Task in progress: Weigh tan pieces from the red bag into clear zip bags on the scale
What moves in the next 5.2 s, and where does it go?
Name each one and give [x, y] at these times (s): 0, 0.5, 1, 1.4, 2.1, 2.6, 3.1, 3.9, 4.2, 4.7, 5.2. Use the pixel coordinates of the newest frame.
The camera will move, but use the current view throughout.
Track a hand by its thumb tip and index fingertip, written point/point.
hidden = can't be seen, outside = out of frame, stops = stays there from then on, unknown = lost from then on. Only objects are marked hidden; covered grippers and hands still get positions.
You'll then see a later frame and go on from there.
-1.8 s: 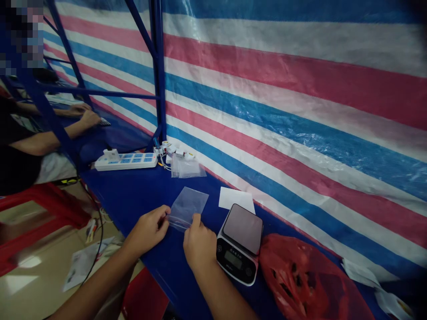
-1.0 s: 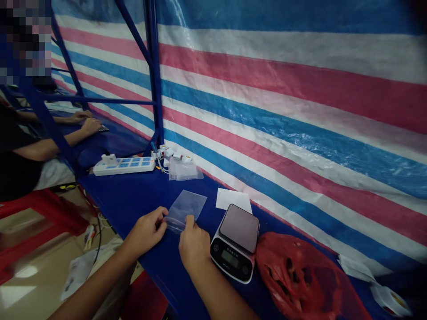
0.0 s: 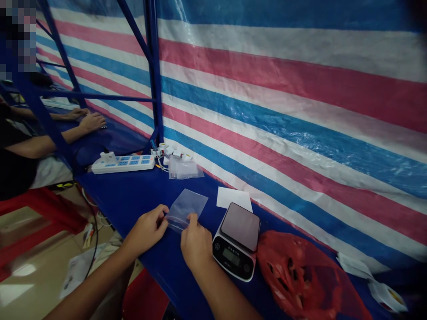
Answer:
clear zip bag: [186, 211] [187, 211] [185, 210] [185, 211] [184, 210] [183, 209] [184, 211] [187, 169] stops
left hand: [166, 218]/[169, 215] [165, 219]/[169, 215] [160, 219]/[167, 216] [165, 217]/[167, 217] [161, 227]/[170, 214] [162, 219]/[168, 216] [160, 220]/[165, 222] [176, 164]/[181, 167] [166, 172]/[167, 167] [167, 178]/[157, 187] [179, 176]/[176, 177]
right hand: [189, 230]/[188, 219] [190, 230]/[188, 218] [180, 233]/[183, 232] [185, 230]/[185, 232] [182, 234]/[183, 230] [185, 230]/[185, 227] [182, 232]/[182, 233] [176, 232]/[180, 232] [178, 235]/[180, 232] [185, 244]/[179, 249] [181, 244]/[177, 251]

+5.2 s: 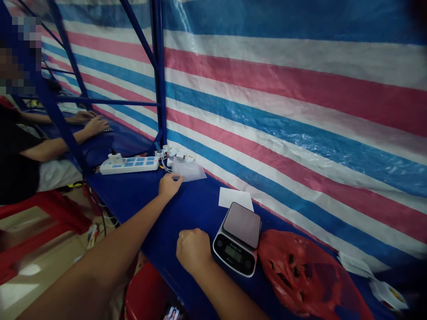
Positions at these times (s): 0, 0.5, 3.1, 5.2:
clear zip bag: [188, 171] [158, 196] [171, 263] [168, 278]
red plastic bag: [307, 276] [307, 276] [295, 272] hidden
left hand: [183, 177]/[179, 178] [159, 176]/[155, 181] [176, 215]/[194, 219] [178, 221]/[193, 225]
right hand: [185, 242]/[181, 248] [177, 237]/[174, 229] [326, 283]/[315, 288] unknown

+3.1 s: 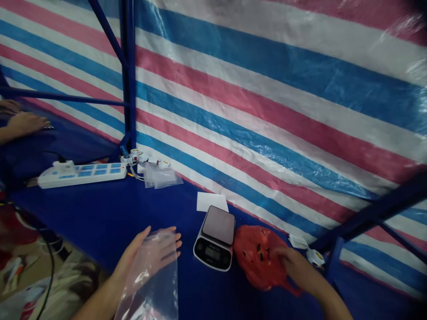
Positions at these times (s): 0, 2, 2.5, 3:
clear zip bag: [152, 277] [148, 294] [149, 292] [150, 291]

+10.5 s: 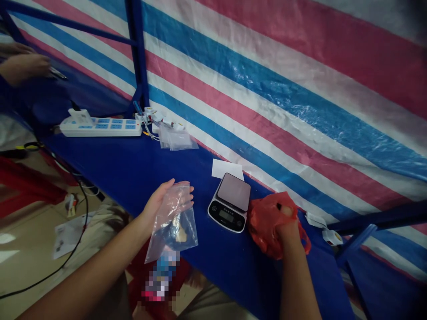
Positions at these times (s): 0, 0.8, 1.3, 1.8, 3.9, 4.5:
clear zip bag: [173, 222] [173, 222] [173, 222] [173, 221] [170, 226] [194, 231]
red plastic bag: hidden [274, 225] [275, 224] [274, 225] [262, 225] [262, 225]
left hand: [176, 181]/[187, 182] [176, 181]/[187, 183] [176, 181]/[188, 183] [177, 181]/[188, 183] [174, 183]/[185, 184] [199, 268]/[222, 195]

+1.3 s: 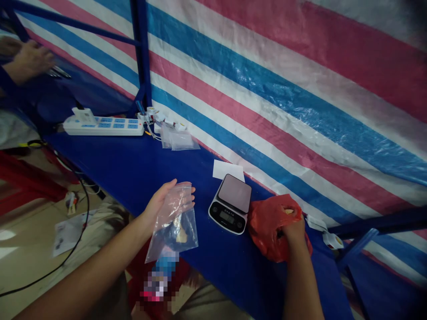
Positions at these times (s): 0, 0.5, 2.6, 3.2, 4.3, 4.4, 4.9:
clear zip bag: [174, 222] [174, 221] [171, 226] [196, 232] [171, 221] [170, 222] [169, 224]
red plastic bag: [276, 227] [275, 227] [263, 227] [263, 227] [274, 227] [275, 229] [268, 211]
handful of tan pieces: hidden hidden hidden [223, 209] [177, 229] [175, 231] [173, 234]
left hand: [178, 182]/[189, 183] [178, 181]/[189, 183] [176, 183]/[186, 185] [202, 270]/[225, 196] [174, 185]/[184, 180] [174, 185]/[184, 181] [171, 182]/[183, 184]

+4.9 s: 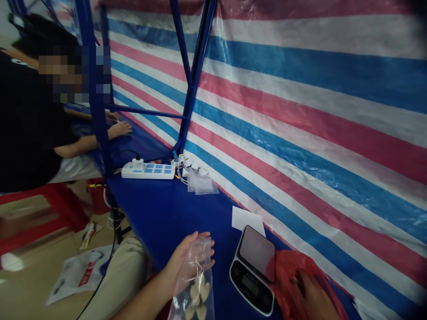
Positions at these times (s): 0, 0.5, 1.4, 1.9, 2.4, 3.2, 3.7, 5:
clear zip bag: [195, 283] [195, 282] [195, 282] [195, 287] [235, 280] [238, 271] [238, 271] [200, 259]
red plastic bag: [300, 281] [302, 283] [308, 288] [329, 289] stops
handful of tan pieces: [197, 298] [198, 298] [199, 297] [200, 300] [230, 286] hidden hidden hidden
handful of tan pieces: hidden hidden hidden [336, 290] [286, 268] [262, 254] [234, 276] [206, 254]
left hand: [200, 232]/[208, 233] [200, 232]/[209, 234] [200, 233]/[209, 234] [198, 232]/[211, 234] outside/[244, 244] [242, 301]/[233, 232] [241, 298]/[231, 234] [197, 219]/[213, 208]
right hand: [299, 283]/[294, 273] [295, 271]/[294, 268] [307, 270]/[309, 282] [323, 268]/[314, 269] [287, 267]/[273, 247] [269, 254]/[267, 257] [266, 247]/[265, 268] [287, 261]/[287, 271]

